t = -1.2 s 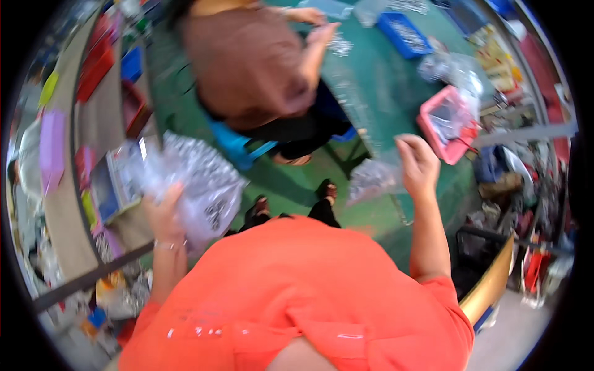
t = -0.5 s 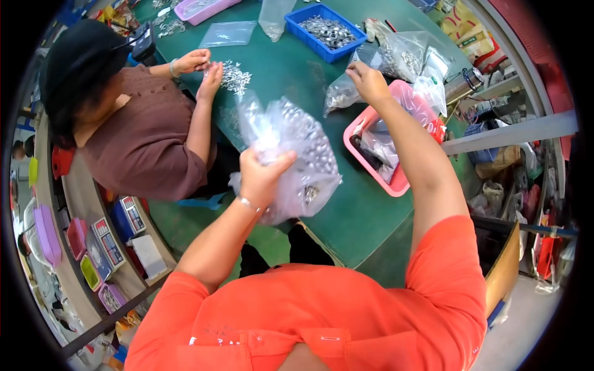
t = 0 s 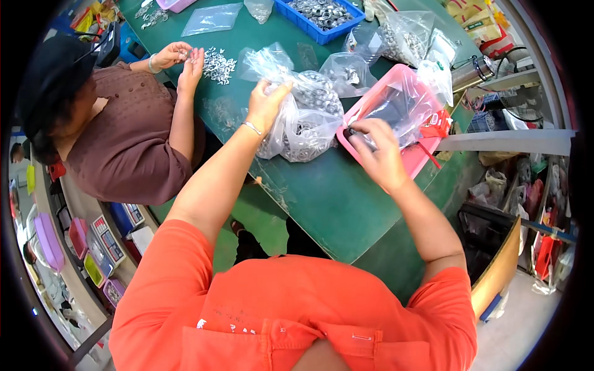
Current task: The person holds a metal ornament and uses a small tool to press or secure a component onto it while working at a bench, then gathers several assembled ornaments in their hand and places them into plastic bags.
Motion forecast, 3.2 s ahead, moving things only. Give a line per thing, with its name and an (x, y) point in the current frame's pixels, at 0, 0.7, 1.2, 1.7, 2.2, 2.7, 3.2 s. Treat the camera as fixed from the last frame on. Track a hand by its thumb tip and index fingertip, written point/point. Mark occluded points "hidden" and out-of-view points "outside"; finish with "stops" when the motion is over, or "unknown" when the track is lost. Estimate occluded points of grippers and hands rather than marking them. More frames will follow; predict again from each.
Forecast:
large clear bag of metal rings: (305, 136) (328, 190) (424, 172) (340, 230) (152, 273) (132, 274) (89, 246)
slim clear bag of metal bits: (269, 139) (270, 142) (298, 130) (269, 152) (269, 152) hidden hidden
left hand: (286, 84)/(280, 80) (237, 101)/(258, 101) (268, 100)/(274, 108) outside unknown
right hand: (351, 142)/(355, 125) (373, 175)/(370, 173) (530, 203)/(515, 165) (498, 282)/(475, 235) (145, 263)/(161, 272) (117, 259)/(130, 264) (82, 232)/(90, 237)

